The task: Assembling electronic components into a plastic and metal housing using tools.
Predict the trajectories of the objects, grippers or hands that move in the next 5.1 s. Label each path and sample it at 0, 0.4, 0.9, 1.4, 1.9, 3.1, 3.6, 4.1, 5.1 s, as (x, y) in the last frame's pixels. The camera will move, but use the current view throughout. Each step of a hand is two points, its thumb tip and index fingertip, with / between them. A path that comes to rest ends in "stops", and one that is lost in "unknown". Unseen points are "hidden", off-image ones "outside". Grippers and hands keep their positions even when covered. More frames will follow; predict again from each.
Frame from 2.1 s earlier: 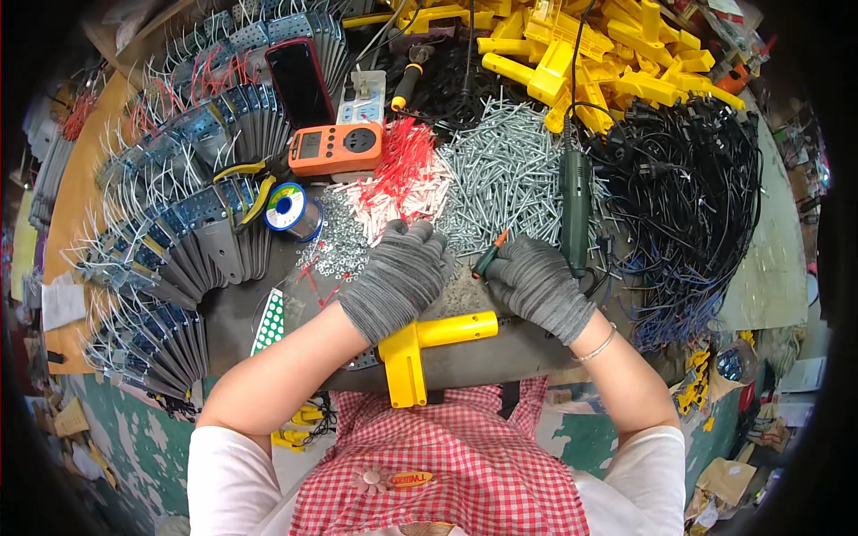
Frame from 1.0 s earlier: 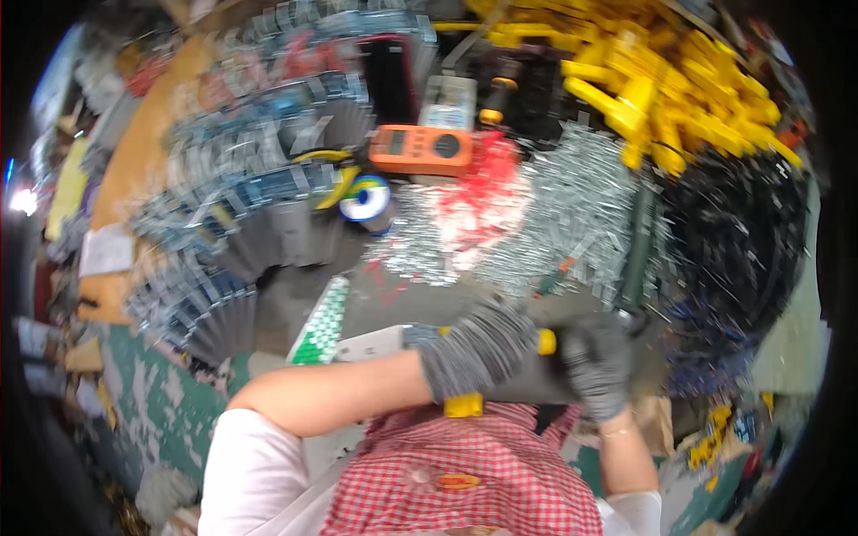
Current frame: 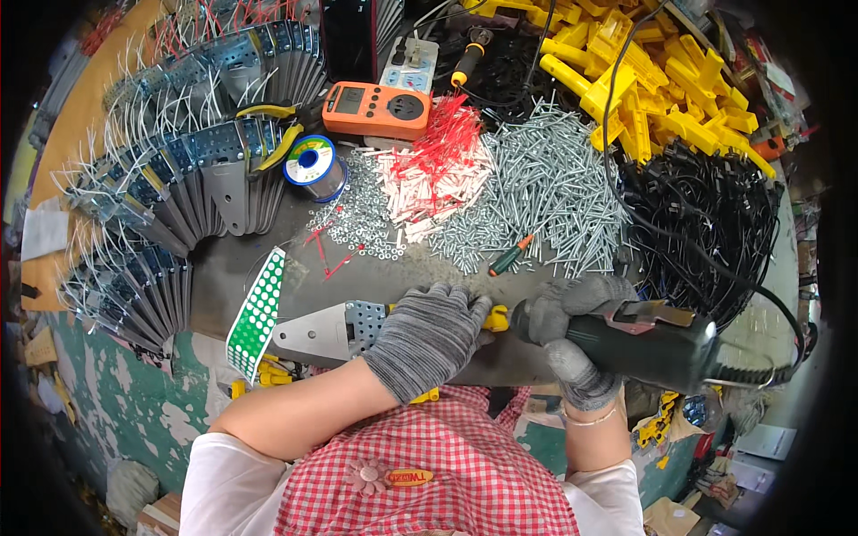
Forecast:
yellow plastic housing with metal blade and power cord: (424, 338) (426, 336) (426, 336) (440, 321) (423, 325) (431, 337) (431, 335) (424, 333) (416, 333)
dark green electric screwdriver: (623, 344) (613, 334) (614, 356) (550, 465) (551, 517) (545, 318) (570, 287) (564, 278) (559, 276)
left hand: (488, 339)/(478, 298) (484, 333)/(473, 307) (477, 337)/(480, 298) (478, 323)/(485, 283) (414, 328)/(393, 286) (433, 336)/(424, 293) (402, 301)/(402, 284) (362, 263)/(355, 255) (379, 335)/(371, 319)
right hand: (536, 355)/(572, 305) (494, 344)/(523, 291) (506, 364)/(509, 337) (463, 453)/(454, 420) (442, 497)/(434, 465) (415, 337)/(419, 312) (467, 340)/(488, 283) (593, 257)/(586, 259) (586, 254)/(578, 244)

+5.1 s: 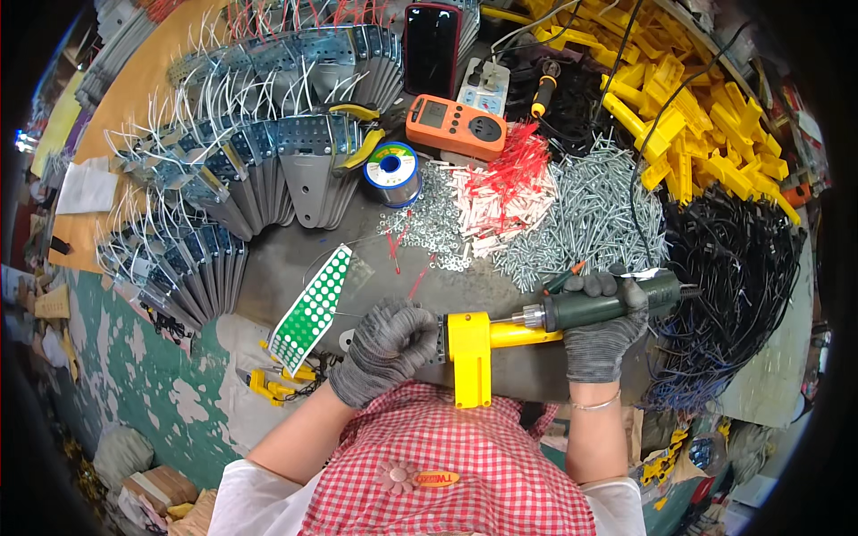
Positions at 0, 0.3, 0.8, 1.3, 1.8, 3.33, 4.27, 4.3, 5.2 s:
dark green electric screwdriver: (603, 303) (603, 303) (600, 303) (613, 328) (605, 338) (601, 343) (601, 342) (601, 342) (611, 339)
left hand: (432, 342)/(430, 326) (432, 344)/(428, 325) (432, 343)/(429, 328) (423, 257)/(419, 247) (416, 325)/(414, 307) (429, 364)/(430, 348) stops
right hand: (630, 284)/(624, 274) (629, 285)/(623, 275) (630, 288)/(623, 275) (646, 315)/(632, 312) (634, 323)/(614, 332) (634, 324)/(612, 330) (630, 325)/(619, 307) (630, 325)/(619, 307) (626, 325)/(609, 328)

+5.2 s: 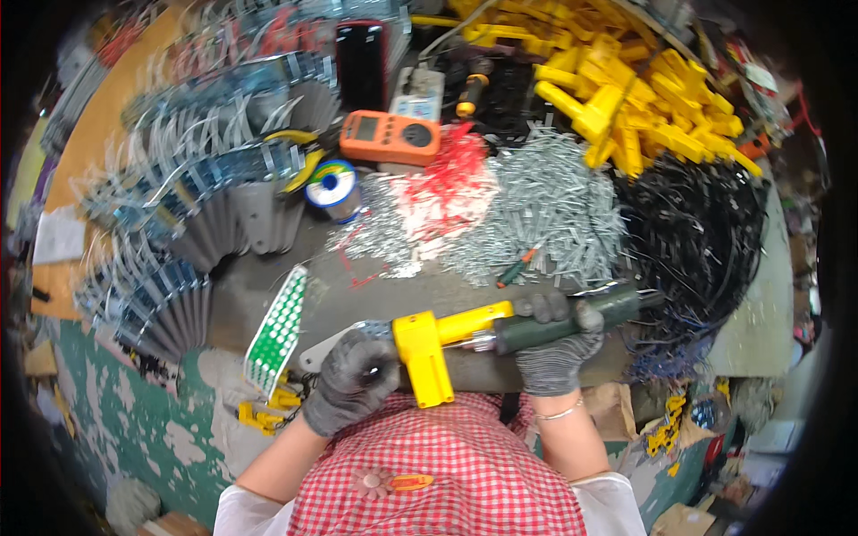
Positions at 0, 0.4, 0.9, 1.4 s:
yellow plastic housing with metal blade and power cord: (421, 343) (416, 343) (418, 338) (315, 325)
dark green electric screwdriver: (563, 320) (613, 294) (644, 269) (665, 313)
left hand: (396, 366)/(390, 357) (378, 371)/(372, 359) (417, 395)/(436, 388) (278, 356)/(270, 313)
right hand: (586, 306)/(569, 311) (626, 284)/(602, 271) (620, 287)/(615, 271) (429, 138)/(433, 128)

